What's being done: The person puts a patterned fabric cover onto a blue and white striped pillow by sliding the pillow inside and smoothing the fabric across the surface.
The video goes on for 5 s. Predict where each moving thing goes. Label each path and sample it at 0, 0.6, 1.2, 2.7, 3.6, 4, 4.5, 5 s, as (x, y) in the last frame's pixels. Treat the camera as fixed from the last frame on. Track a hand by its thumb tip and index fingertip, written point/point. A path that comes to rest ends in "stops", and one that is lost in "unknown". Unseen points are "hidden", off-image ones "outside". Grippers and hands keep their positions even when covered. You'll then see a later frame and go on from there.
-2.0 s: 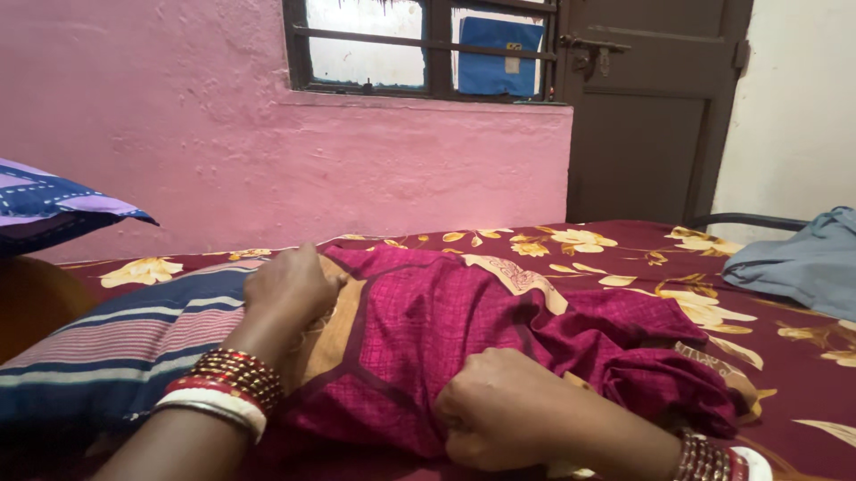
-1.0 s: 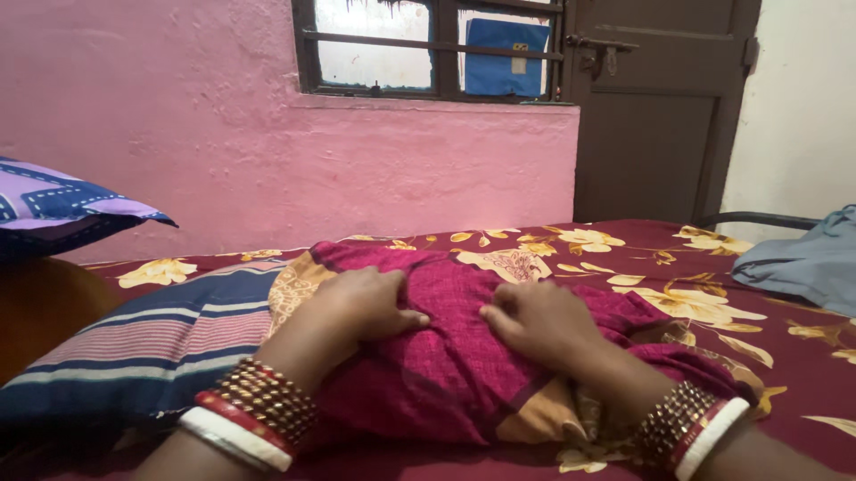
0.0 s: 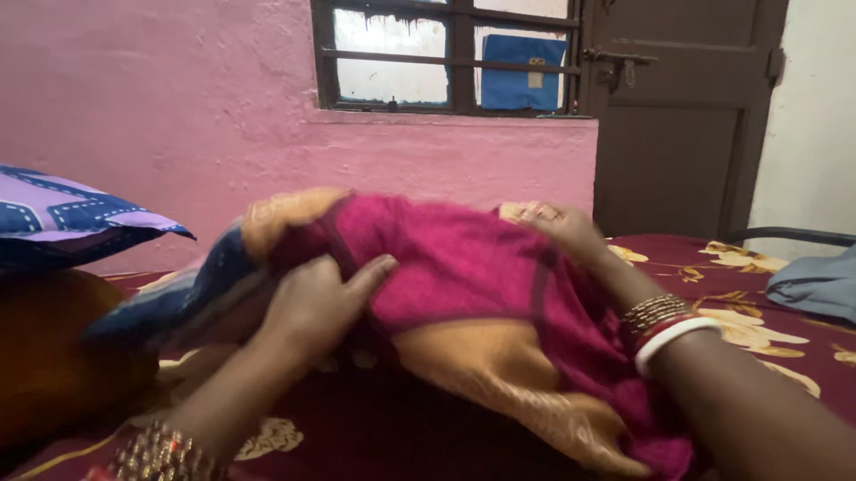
magenta and tan patterned pillow cover: (461, 287) (422, 356) (416, 352) (405, 343) (406, 369) (420, 370) stops
blue and white striped pillow: (207, 291) (415, 247) (437, 244) hidden (419, 243) stops
left hand: (386, 271)/(344, 313) (305, 349)/(287, 338) (275, 312)/(273, 297) (316, 273)/(335, 270) (316, 297)/(308, 284) (388, 299)/(377, 279) (346, 298)/(338, 299) (291, 282)/(290, 289)
right hand: (519, 217)/(515, 214) (542, 327)/(544, 324) (529, 330)/(548, 341) outside (466, 289)/(471, 291) (486, 301)/(484, 298) (509, 253)/(514, 285) (507, 262)/(512, 249)

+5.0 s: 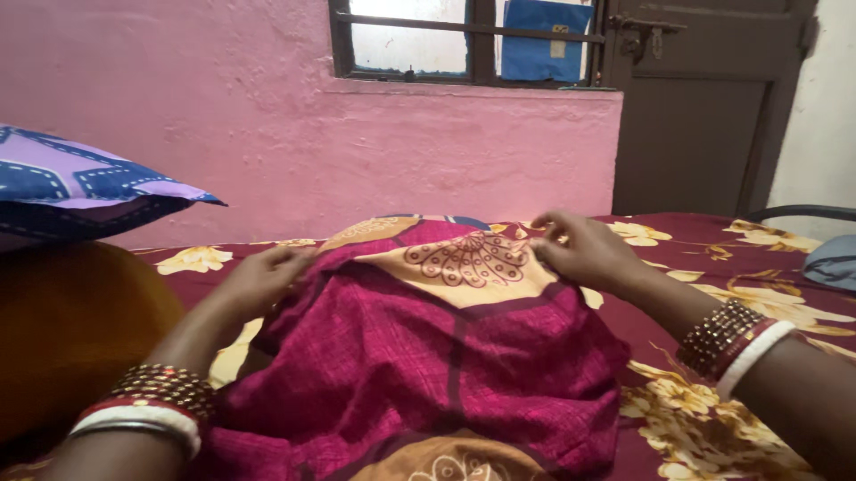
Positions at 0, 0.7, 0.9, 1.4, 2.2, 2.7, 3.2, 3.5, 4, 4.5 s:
magenta and tan patterned pillow cover: (441, 345) (470, 336) (455, 338) (456, 346) (461, 339) (456, 336) (455, 331) stops
blue and white striped pillow: (439, 219) (328, 229) (331, 230) (457, 220) stops
left hand: (314, 258)/(311, 265) (375, 311)/(362, 308) (311, 294)/(306, 289) (311, 318)/(308, 359) (361, 328)/(356, 320) (359, 334)/(354, 308) (354, 266)/(355, 258) (399, 257)/(385, 237) (460, 324)/(471, 276) (469, 306)/(463, 279)
right hand: (534, 242)/(538, 229) (533, 309)/(502, 292) (519, 336)/(502, 313) (471, 318)/(478, 284) (530, 264)/(540, 262) (547, 275)/(542, 278) (541, 265)/(535, 267) (556, 258)/(558, 268) (570, 314)/(549, 308) (587, 259)/(584, 260)

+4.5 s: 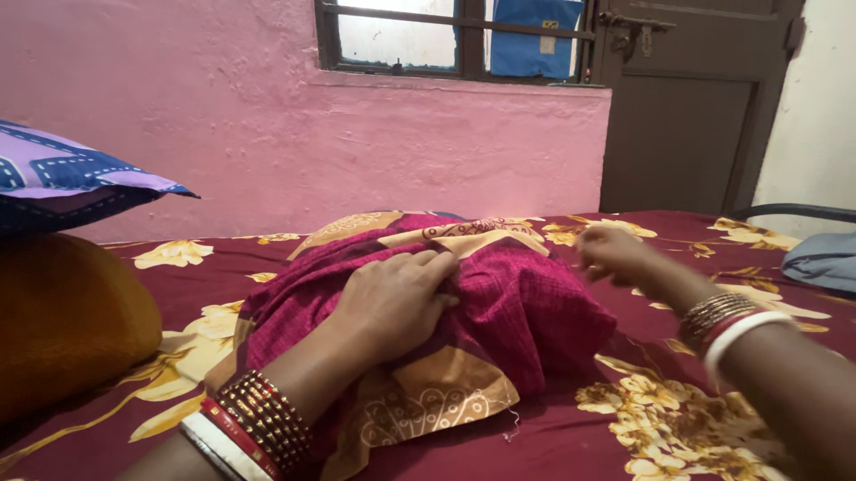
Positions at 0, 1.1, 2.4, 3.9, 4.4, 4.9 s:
blue and white striped pillow: (445, 215) (445, 215) (304, 236) (302, 237) (315, 234) (315, 234)
left hand: (455, 299)/(449, 272) (437, 292)/(422, 264) (381, 347)/(365, 344) (332, 288)/(341, 279) (320, 269)/(312, 264) (389, 300)/(383, 282)
right hand: (576, 252)/(573, 253) (537, 259)/(542, 258) (519, 319)/(487, 301) (481, 353)/(483, 325) (481, 332)/(480, 312) (524, 266)/(531, 258)

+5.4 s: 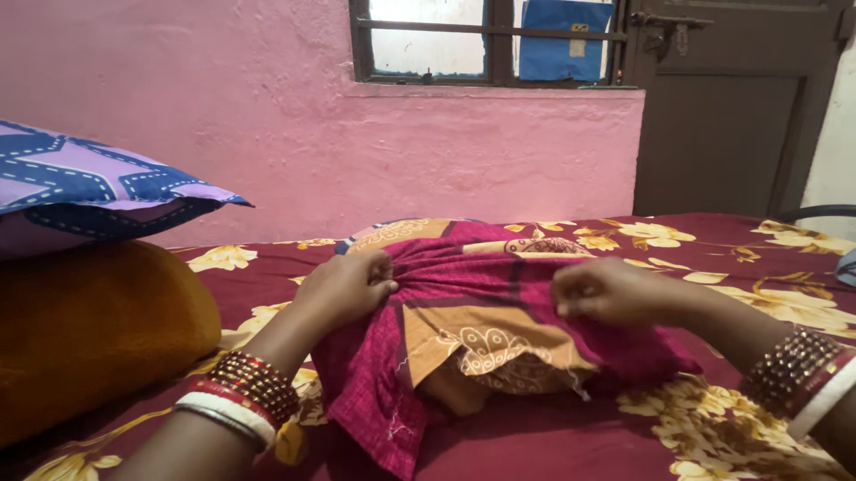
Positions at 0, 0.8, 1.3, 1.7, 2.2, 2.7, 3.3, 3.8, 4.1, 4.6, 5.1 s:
magenta and tan patterned pillow cover: (481, 314) (479, 312) (482, 311) (475, 281) (483, 315) (478, 319) (511, 353) (515, 344) (508, 338) (504, 342) (508, 348)
blue and white striped pillow: (353, 240) (353, 240) (353, 240) (347, 242) (351, 247) (359, 234) (399, 234) stops
left hand: (396, 284)/(386, 273) (382, 333)/(359, 324) (353, 350)/(362, 314) (431, 308)/(446, 306) (311, 336)/(314, 354) (360, 381)/(383, 370) (400, 311)/(396, 309) (399, 262)/(389, 275) (394, 284)/(392, 273) (415, 263)/(399, 261) (337, 276)/(324, 318)
right hand: (563, 315)/(564, 314) (633, 287)/(630, 292) (482, 388)/(459, 310) (543, 295)/(531, 254) (518, 327)/(503, 316) (557, 353)/(505, 342) (564, 256)/(557, 263) (549, 224)/(553, 222) (540, 244)/(533, 238) (571, 259)/(574, 239) (633, 315)/(628, 315)

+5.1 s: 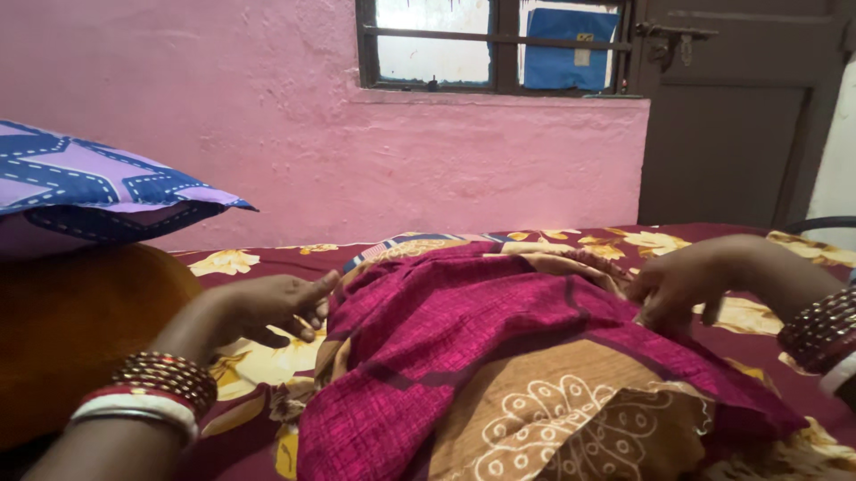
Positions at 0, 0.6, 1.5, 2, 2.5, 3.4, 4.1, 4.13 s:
magenta and tan patterned pillow cover: (515, 354) (506, 350) (485, 338) (509, 282) (453, 311) (467, 322) (480, 341) (480, 341)
blue and white striped pillow: (408, 240) (408, 240) (351, 246) (333, 254) hidden hidden (473, 230) (473, 230)
left hand: (340, 279)/(326, 322) (372, 380)/(364, 385) (313, 337)/(306, 342) (421, 330)/(421, 340) (350, 289)/(335, 298) (350, 260)/(358, 247) (353, 349)/(343, 344) (353, 351)/(344, 345)
right hand: (643, 320)/(637, 320) (510, 296)/(520, 283) (514, 366)/(535, 359) (586, 262)/(578, 231) (506, 361)/(507, 296) (543, 299)/(551, 290) (561, 289)/(567, 291) (561, 290)/(567, 292)

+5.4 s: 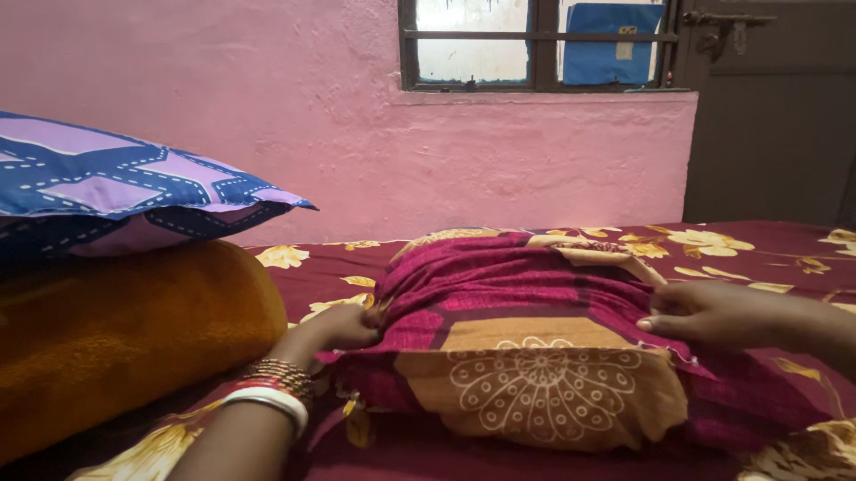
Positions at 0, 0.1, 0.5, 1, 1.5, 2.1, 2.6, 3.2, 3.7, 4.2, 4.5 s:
magenta and tan patterned pillow cover: (528, 334) (528, 334) (532, 338) (539, 331) (524, 329) (529, 319) (541, 335) (542, 341) (527, 340) (548, 329) (543, 279)
left hand: (377, 337)/(378, 338) (381, 326)/(385, 320) (407, 281)/(406, 273) (421, 254)/(409, 250) (623, 405)/(626, 329) (533, 328)/(534, 271) (565, 398)/(564, 347) (483, 280)/(466, 277) (478, 291)/(463, 278) (616, 315)/(591, 303) (598, 367)/(585, 394)
right hand: (639, 323)/(656, 331) (643, 330)/(656, 341) (636, 283)/(643, 287) (636, 289)/(643, 293) (689, 352)/(671, 361) (641, 317)/(619, 308) (647, 327)/(632, 330) (661, 333)/(675, 342) (632, 289)/(638, 283) (605, 314)/(583, 274) (663, 261)/(659, 221)

